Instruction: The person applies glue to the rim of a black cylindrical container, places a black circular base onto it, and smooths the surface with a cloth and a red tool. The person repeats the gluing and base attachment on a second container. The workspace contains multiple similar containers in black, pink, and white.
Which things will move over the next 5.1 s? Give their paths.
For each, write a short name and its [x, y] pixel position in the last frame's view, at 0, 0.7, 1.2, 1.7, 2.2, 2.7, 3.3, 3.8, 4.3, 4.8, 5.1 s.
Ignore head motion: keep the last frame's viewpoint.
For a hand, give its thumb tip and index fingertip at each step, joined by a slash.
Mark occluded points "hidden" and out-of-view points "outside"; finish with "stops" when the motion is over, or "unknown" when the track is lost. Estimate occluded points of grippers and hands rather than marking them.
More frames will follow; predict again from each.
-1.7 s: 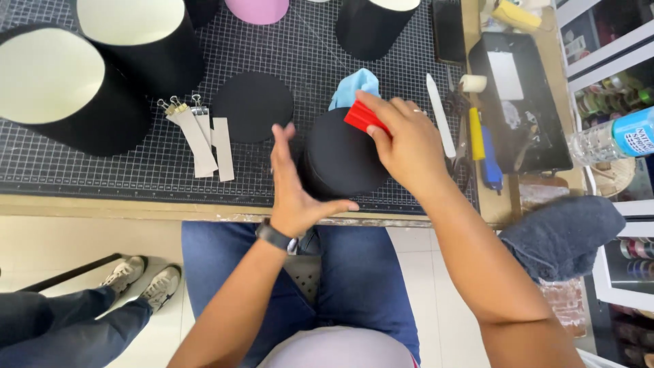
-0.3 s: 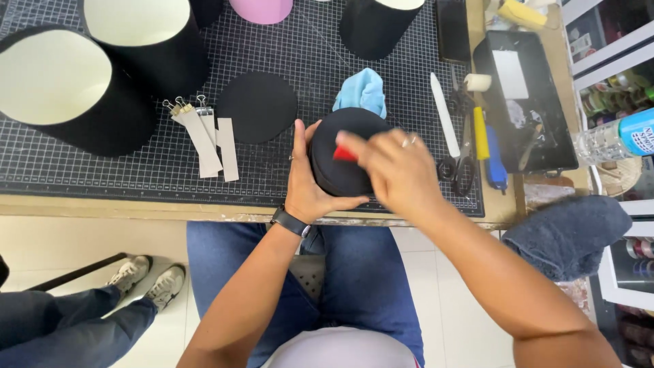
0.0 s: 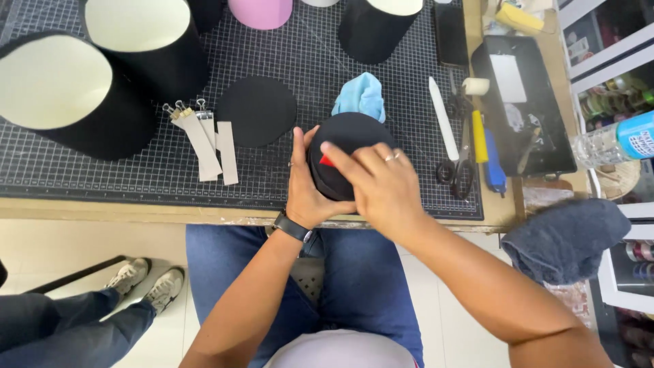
black cylindrical container: [349, 156] [348, 158] [347, 159] [348, 159] [349, 159] [350, 159] [353, 160] [358, 160] [357, 161] [351, 165] [348, 178]
red plastic squeegee: [330, 160] [335, 136] [329, 156] [338, 148] [330, 151] [338, 125] [367, 119] [372, 116] [355, 121] [401, 144] [372, 143]
left hand: [365, 206]/[291, 129] [365, 208]/[293, 131] [363, 209]/[292, 132] [365, 206]/[295, 136] [366, 206]/[297, 137] [367, 203]/[298, 134] [368, 211]/[297, 135] [369, 213]/[308, 112] [367, 211]/[303, 117] [376, 212]/[297, 160] [367, 235]/[279, 151]
right hand: [350, 175]/[327, 148] [350, 143]/[328, 117] [350, 159]/[324, 143] [350, 157]/[331, 129] [347, 156]/[321, 134] [353, 134]/[332, 112] [375, 131]/[370, 96] [379, 128]/[375, 97] [361, 135]/[356, 103] [396, 140]/[407, 106] [379, 156]/[372, 121]

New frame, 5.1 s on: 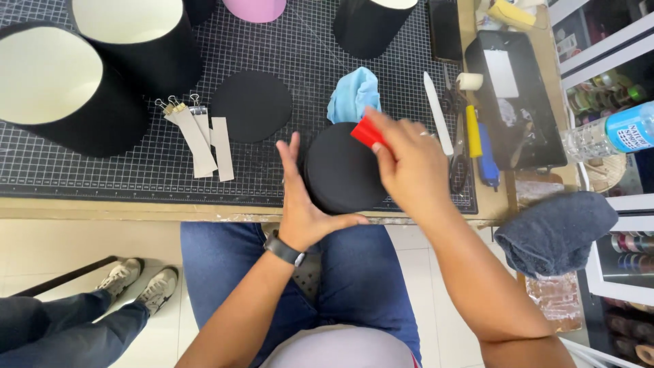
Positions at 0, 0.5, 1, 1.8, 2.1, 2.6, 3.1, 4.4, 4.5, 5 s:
black cylindrical container: [345, 169] [348, 165] [351, 162] [351, 161] [350, 163] [350, 161] [354, 160] [364, 157] [362, 158] [359, 157]
red plastic squeegee: [369, 134] [343, 123] [331, 169] [370, 118] [348, 128] [334, 155] [355, 183] [432, 163] stops
light blue cloth: [354, 96] [354, 96] [354, 96] [354, 96] [354, 96] [354, 96] [354, 96] [411, 113] [403, 118] [384, 111]
left hand: [365, 225]/[276, 142] [367, 211]/[291, 133] [368, 209]/[292, 134] [369, 208]/[292, 130] [368, 209]/[294, 131] [367, 210]/[293, 133] [368, 208]/[295, 132] [376, 191]/[301, 112] [361, 163]/[300, 109] [355, 159]/[293, 103]
right hand: [376, 147]/[369, 111] [353, 130]/[339, 101] [351, 172]/[325, 155] [379, 128]/[369, 98] [355, 138]/[343, 110] [351, 164]/[327, 141] [373, 185]/[344, 169] [400, 125]/[410, 122] [405, 124]/[404, 138] [384, 122]/[384, 120]

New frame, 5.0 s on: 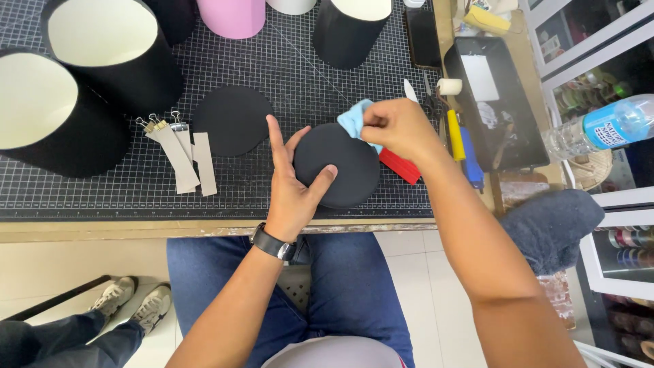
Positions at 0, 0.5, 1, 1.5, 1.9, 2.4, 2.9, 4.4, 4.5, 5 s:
black cylindrical container: [335, 167] [336, 166] [335, 166] [330, 173] [305, 172] [255, 81] [199, 18] [206, 23] stops
black cylindrical container: [350, 28] [350, 28] [350, 28] [350, 28] [350, 28] [350, 28] [350, 28] [332, 163] [339, 175] [356, 209]
light blue cloth: [358, 121] [384, 153] [372, 121] stops
left hand: [332, 169]/[267, 117] [331, 170]/[263, 120] [300, 162]/[276, 134] [291, 185]/[254, 137] [308, 209]/[277, 187] [275, 119]/[240, 114] [233, 37]/[209, 44] [267, 143]/[289, 147] [280, 158]/[297, 164] [336, 213]/[307, 152]
right hand: [361, 131]/[362, 129] [385, 159]/[381, 156] [377, 158]/[372, 157] [368, 166]/[363, 158] [363, 159]/[365, 133] [349, 175]/[343, 171] [339, 184]/[334, 183] [346, 217]/[412, 144] [342, 230]/[422, 147] [337, 236]/[414, 163]

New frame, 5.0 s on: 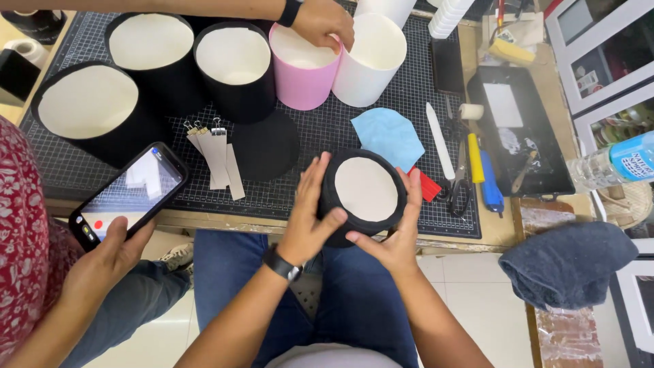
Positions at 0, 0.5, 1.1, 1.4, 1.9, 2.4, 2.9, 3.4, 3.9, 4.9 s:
black cylindrical container: [360, 196] [355, 216] [366, 229] [371, 245] [348, 185] [354, 183] [343, 174] [341, 166] [337, 155] [336, 158]
wooden glue brush: [523, 172] [523, 172] [523, 172] [523, 172] [523, 172] [523, 172] [523, 172] [531, 162] [553, 151] [520, 111]
left hand: [347, 211]/[326, 157] [336, 202]/[319, 145] [301, 162]/[288, 152] [326, 210]/[339, 220] [294, 178]/[314, 176] [310, 191]/[310, 167] [296, 172]/[303, 173] [295, 165]/[304, 165] [291, 162]/[306, 157] [287, 159]/[303, 154]
right hand: [347, 236]/[424, 173] [368, 233]/[416, 169] [418, 226]/[403, 158] [429, 228]/[385, 152] [405, 187]/[403, 152] [390, 194]/[402, 164] [434, 194]/[422, 195] [516, 173]/[529, 182] [561, 158]/[572, 159] [526, 101]/[526, 109]

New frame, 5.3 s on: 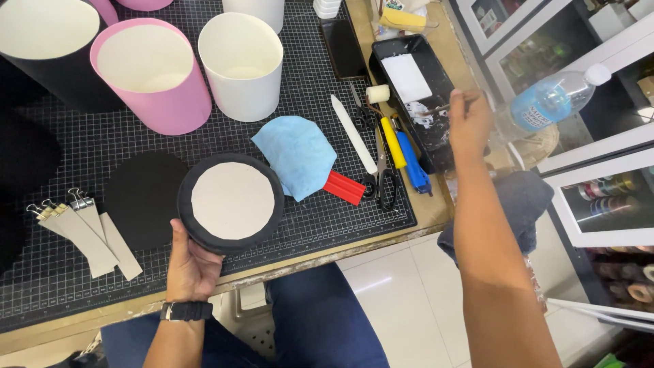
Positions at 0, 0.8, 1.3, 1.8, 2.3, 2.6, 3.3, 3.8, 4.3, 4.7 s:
wooden glue brush: [445, 107] [445, 107] [218, 226] [270, 224] [288, 219] [437, 107] [291, 202] [265, 232] [212, 221] [216, 242]
left hand: [171, 214]/[200, 200] [178, 215]/[197, 198] [185, 215]/[199, 218] [184, 215]/[201, 217] [182, 213]/[197, 217] [176, 215]/[195, 210] [176, 212]/[192, 216] [183, 216]/[198, 219] [185, 214]/[200, 216] [182, 214]/[197, 213]
right hand: [454, 89]/[455, 99] [486, 96]/[471, 104] [243, 207]/[244, 216] [295, 195]/[294, 207] [305, 193]/[304, 211] [469, 95]/[456, 106] [330, 191]/[320, 196] [284, 197]/[280, 217] [240, 195]/[238, 214] [239, 211]/[245, 228]

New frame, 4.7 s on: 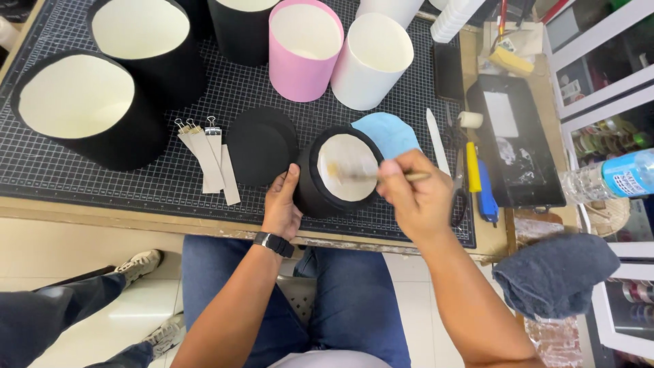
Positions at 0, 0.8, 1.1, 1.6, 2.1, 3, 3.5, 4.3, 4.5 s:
wooden glue brush: [379, 175] [366, 177] [363, 159] [374, 139] [363, 165] [396, 194] [427, 160] [423, 161] [433, 143]
right hand: [390, 161]/[384, 178] [376, 163]/[371, 178] [377, 147]/[370, 163] [394, 122]/[380, 139] [379, 153]/[370, 167] [410, 179]/[403, 195] [444, 139]/[432, 154] [434, 132]/[426, 150] [444, 121]/[437, 137]

